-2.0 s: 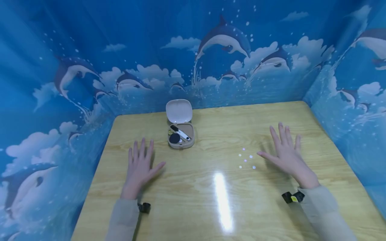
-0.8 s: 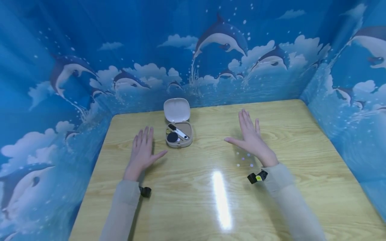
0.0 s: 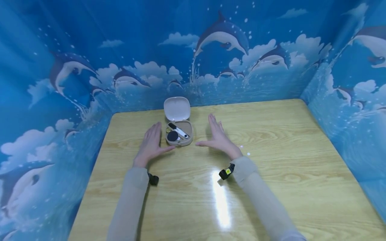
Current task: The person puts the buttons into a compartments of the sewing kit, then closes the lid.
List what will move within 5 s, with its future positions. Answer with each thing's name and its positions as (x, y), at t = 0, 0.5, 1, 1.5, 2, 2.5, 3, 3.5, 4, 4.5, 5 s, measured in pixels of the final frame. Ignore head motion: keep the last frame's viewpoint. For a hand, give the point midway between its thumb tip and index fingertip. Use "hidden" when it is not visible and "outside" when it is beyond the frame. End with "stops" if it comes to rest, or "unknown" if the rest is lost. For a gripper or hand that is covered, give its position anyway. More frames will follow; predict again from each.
open sewing kit case: (179, 132) (179, 132) (179, 131) (179, 132) (181, 134) (183, 137) (186, 141) (192, 145) (198, 150) (204, 155) (208, 157)
left hand: (166, 134) (173, 132) (174, 131) (175, 131) (176, 133) (178, 136) (182, 140) (186, 145) (192, 149) (198, 155) (202, 158)
right hand: (202, 128) (189, 133) (182, 132) (185, 132) (186, 134) (188, 137) (191, 141) (198, 145) (204, 151) (211, 156) (215, 158)

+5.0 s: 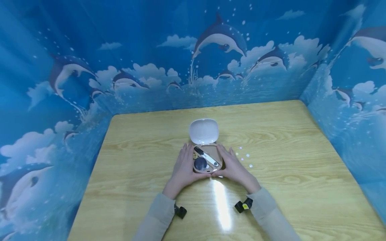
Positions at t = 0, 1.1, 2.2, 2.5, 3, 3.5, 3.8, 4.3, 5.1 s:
right hand: (214, 159) (236, 141) (247, 145) (243, 146) stops

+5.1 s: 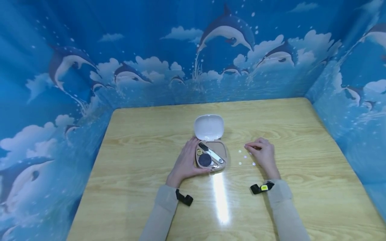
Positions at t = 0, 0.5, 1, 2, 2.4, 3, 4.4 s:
small white button: (245, 146) (245, 146) (245, 146) (236, 139) (221, 142) (213, 146) (213, 146)
right hand: (246, 146) (246, 146) (246, 146) (238, 140) (223, 143) (213, 146) (235, 140)

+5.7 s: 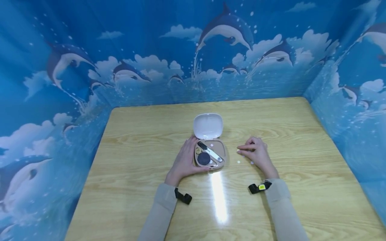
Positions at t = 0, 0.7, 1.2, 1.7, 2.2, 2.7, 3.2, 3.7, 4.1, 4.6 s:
small white button: (238, 150) (237, 150) (238, 150) (239, 149) (238, 147) (232, 142) (223, 142) (219, 143) (216, 144) (216, 143)
right hand: (238, 151) (238, 151) (238, 151) (239, 150) (240, 148) (233, 143) (224, 143) (219, 144) (217, 145) (216, 144)

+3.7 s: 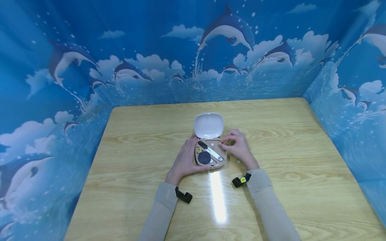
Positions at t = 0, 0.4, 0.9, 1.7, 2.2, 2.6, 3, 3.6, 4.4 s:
right hand: (220, 144) (217, 145) (216, 144) (228, 140) (237, 143) (244, 145) (251, 148) (250, 150) (250, 152)

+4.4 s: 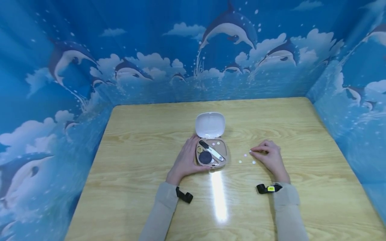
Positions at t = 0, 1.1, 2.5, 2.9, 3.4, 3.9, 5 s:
small white button: (250, 151) (251, 150) (241, 142) (233, 141) (224, 143) (219, 147) (219, 148)
right hand: (252, 152) (252, 152) (243, 142) (234, 141) (224, 144) (219, 149) (219, 149)

